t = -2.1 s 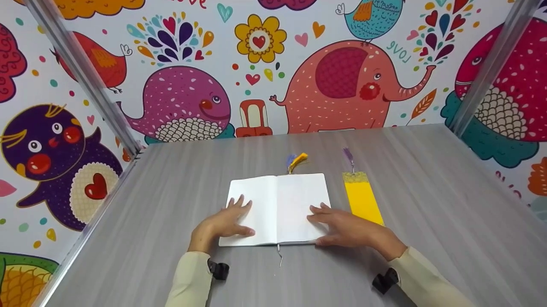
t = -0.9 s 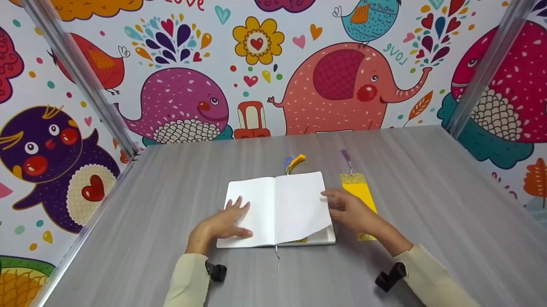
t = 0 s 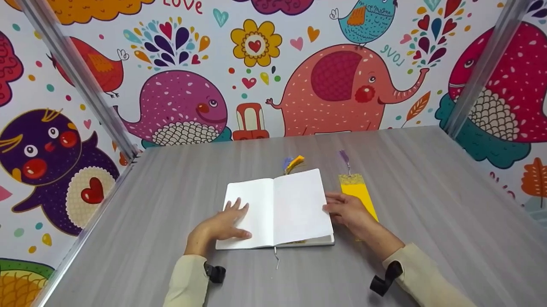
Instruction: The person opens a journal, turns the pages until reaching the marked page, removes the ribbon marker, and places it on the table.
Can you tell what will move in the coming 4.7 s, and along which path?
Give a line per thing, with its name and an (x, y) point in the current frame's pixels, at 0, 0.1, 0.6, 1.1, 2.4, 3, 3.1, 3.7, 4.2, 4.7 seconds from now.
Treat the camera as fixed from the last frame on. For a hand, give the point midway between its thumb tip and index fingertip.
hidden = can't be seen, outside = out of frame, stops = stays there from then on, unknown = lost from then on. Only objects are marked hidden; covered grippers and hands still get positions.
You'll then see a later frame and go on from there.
right hand: (324, 204) (323, 204) (320, 198) (307, 197) (265, 226) (266, 236) (266, 236) (267, 236) (266, 237) (271, 215)

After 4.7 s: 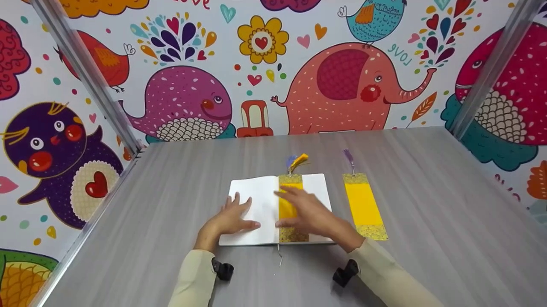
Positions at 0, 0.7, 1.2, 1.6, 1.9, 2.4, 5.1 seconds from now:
yellow bookmark with blue tassel: (292, 209) (292, 209) (294, 209) (295, 208) (295, 206) (300, 204) (395, 202)
right hand: (275, 213) (297, 198) (295, 202) (298, 205) (299, 204) (305, 200) (401, 198)

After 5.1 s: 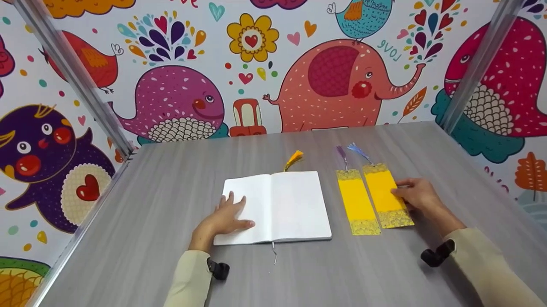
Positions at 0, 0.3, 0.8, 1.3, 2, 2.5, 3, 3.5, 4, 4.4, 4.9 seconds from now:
right hand: (393, 193) (395, 196) (393, 195) (366, 182) (318, 204) (299, 231) (301, 234) (305, 232) (311, 227) (309, 219) (316, 190)

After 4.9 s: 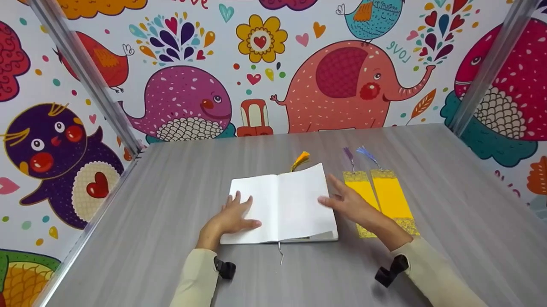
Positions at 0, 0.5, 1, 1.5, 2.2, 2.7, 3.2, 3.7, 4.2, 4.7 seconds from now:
right hand: (323, 192) (329, 193) (323, 192) (314, 186) (293, 186) (272, 208) (269, 229) unknown

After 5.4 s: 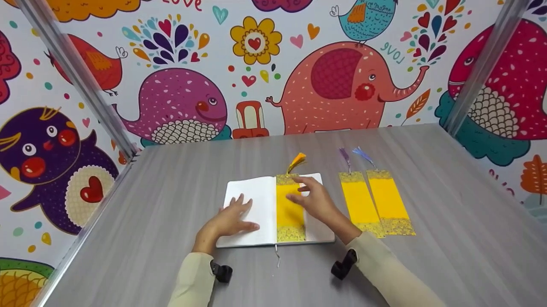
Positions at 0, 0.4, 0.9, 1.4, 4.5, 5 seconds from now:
yellow bookmark with orange tassel: (290, 207) (290, 207) (289, 208) (289, 206) (409, 171) (414, 185)
right hand: (288, 190) (296, 192) (294, 196) (292, 203) (417, 164) unknown

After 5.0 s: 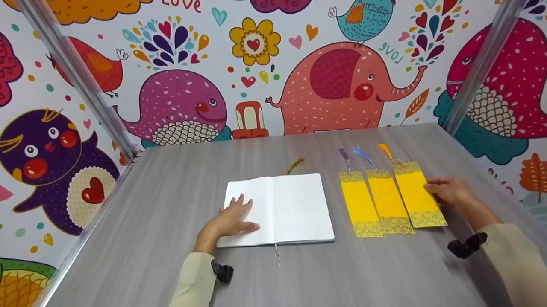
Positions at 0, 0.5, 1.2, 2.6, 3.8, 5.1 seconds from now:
yellow bookmark with orange tassel: (414, 184) (419, 199) stops

